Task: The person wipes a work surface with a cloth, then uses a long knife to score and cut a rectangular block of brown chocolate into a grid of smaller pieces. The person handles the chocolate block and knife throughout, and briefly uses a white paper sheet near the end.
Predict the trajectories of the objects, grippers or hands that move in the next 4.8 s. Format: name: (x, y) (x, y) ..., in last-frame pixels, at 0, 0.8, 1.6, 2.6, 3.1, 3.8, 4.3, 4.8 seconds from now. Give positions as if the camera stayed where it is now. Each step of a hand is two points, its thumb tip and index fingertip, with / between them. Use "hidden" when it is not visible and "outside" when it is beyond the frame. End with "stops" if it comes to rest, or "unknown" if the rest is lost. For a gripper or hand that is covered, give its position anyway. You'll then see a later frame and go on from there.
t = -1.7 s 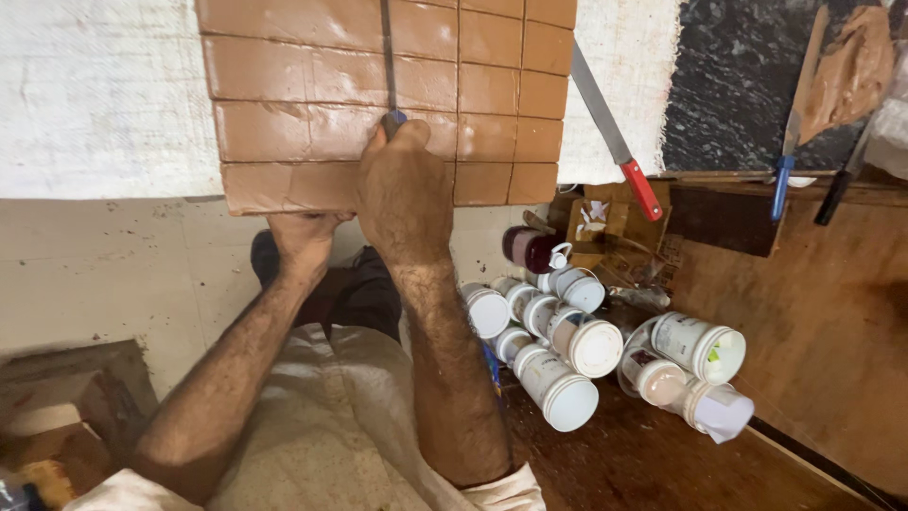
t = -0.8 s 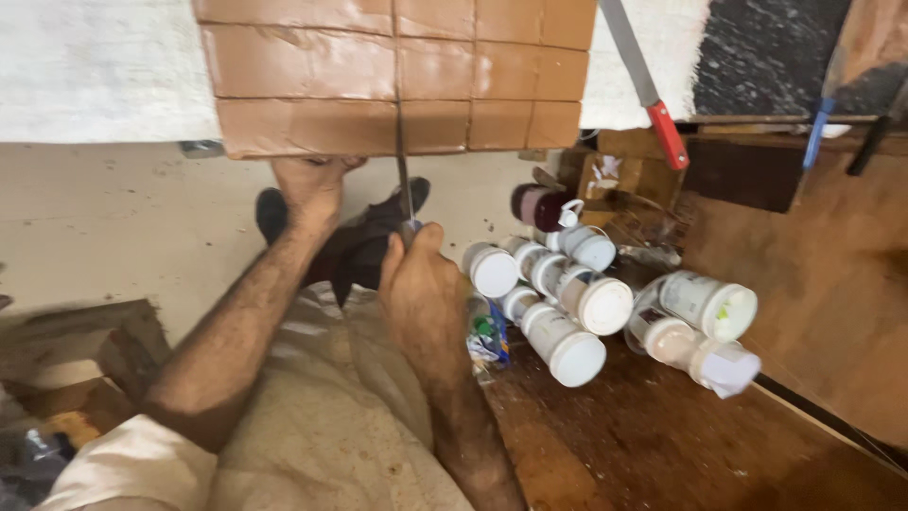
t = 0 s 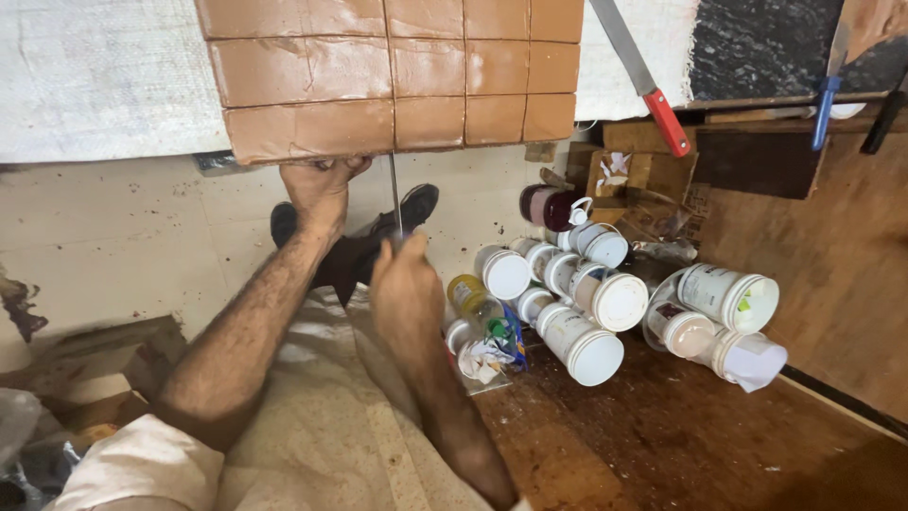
rectangular chocolate block: (394, 50) (394, 50) (394, 50) (394, 50) (394, 50) (394, 50) (394, 50) outside
long knife with dark handle: (393, 177) (516, 227) outside (334, 88) (341, 79) (343, 146) (482, 82) (630, 13)
left hand: (360, 148)/(342, 138) (357, 161)/(350, 142) (298, 149)/(294, 146) (297, 134)/(296, 130) (305, 134)/(302, 135) (298, 135)/(299, 134) (324, 139)/(322, 131) (409, 155)/(398, 113)
right hand: (382, 241)/(409, 244) (449, 370)/(464, 360) outside/(284, 19) (283, 178)/(322, 196) (299, 219)/(336, 223) (310, 220)/(339, 226) (450, 429)/(469, 411) (638, 126)/(664, 116)

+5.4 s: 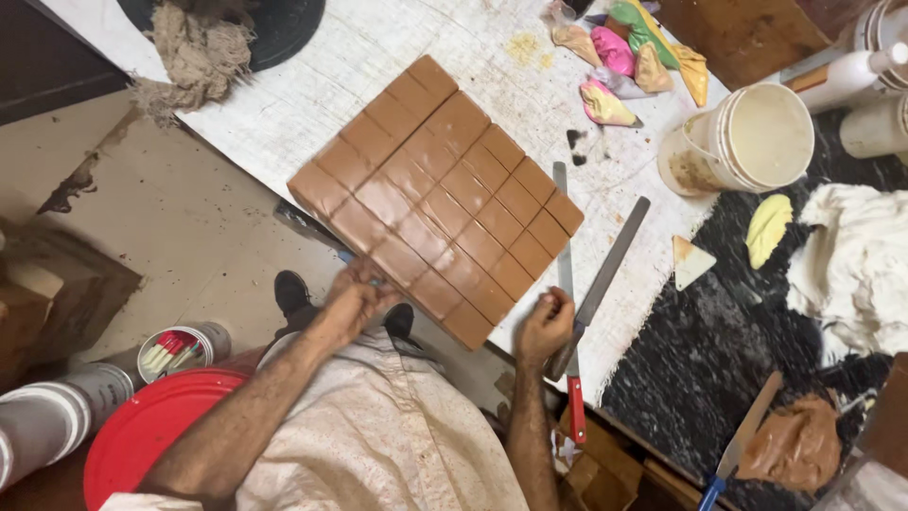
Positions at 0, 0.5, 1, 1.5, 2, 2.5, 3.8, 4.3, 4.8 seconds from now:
rectangular chocolate block: (436, 199) (423, 170) (436, 153) stops
frayed beige rag: (196, 57) (196, 57) (196, 57) (149, 48) (62, 87) outside hidden hidden hidden
left hand: (371, 298)/(372, 253) (353, 263)/(361, 232) (234, 160)/(227, 146) (112, 45)/(136, 47) outside/(10, 111) outside/(34, 41) (397, 261)/(399, 252) (385, 317)/(362, 303) (338, 374)/(333, 371)
right hand: (552, 295)/(553, 289) (531, 305)/(531, 291) (539, 306)/(548, 294) (223, 226)/(227, 205) (43, 66)/(56, 89) outside/(34, 86) (477, 374)/(482, 368) (444, 258)/(441, 250) (468, 186)/(475, 181)

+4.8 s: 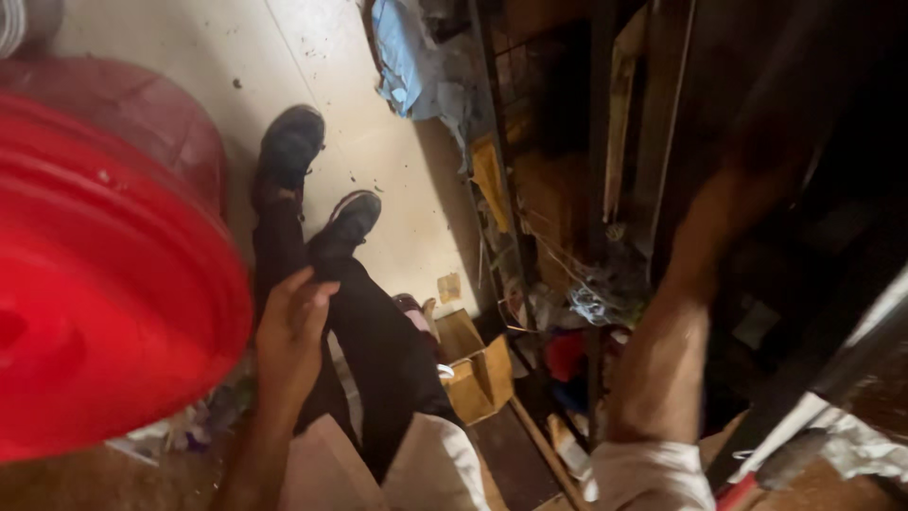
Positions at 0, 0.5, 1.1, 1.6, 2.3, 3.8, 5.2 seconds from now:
white paper sheet: hidden hidden (395, 228) outside outside outside outside
left hand: (321, 300)/(312, 277) (333, 298)/(327, 273) (323, 366)/(279, 276) outside outside outside outside
right hand: (773, 67)/(790, 60) outside (452, 298)/(454, 283) outside unknown

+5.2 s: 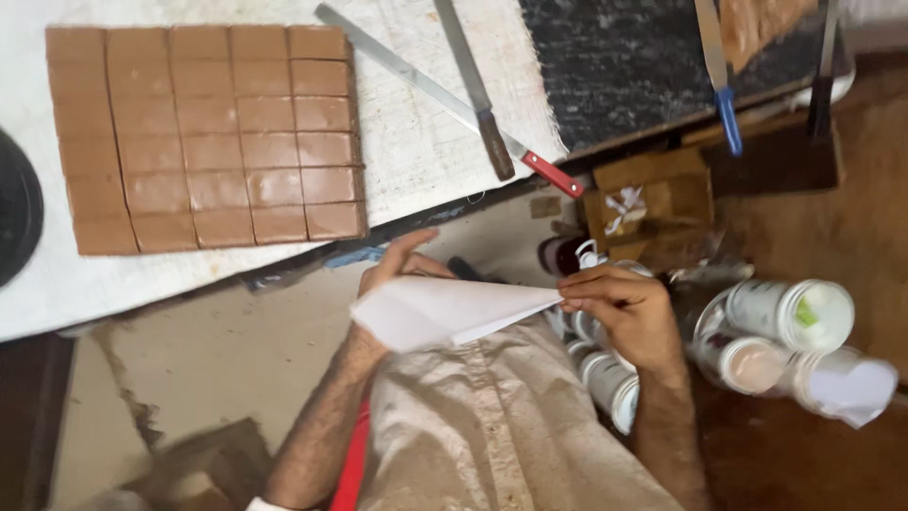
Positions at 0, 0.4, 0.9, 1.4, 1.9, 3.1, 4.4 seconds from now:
white paper sheet: (447, 312) (465, 268) (708, 170) (660, 165) (572, 157) (563, 164) (569, 132)
blue-handled spatula: (717, 68) (717, 68) (717, 68) (717, 68) (702, 42) (676, 102) (787, 118)
left hand: (442, 286)/(429, 232) (578, 294)/(569, 258) (643, 153)/(622, 158) (605, 151)/(592, 148) (526, 154)/(523, 147) (531, 141)/(521, 145) (521, 127)/(511, 124)
right hand: (576, 298)/(567, 288) (533, 281)/(514, 253) (841, 168)/(847, 150) (724, 156)/(706, 147) (727, 103)/(725, 86) (696, 151)/(705, 117) (889, 127)/(863, 99)

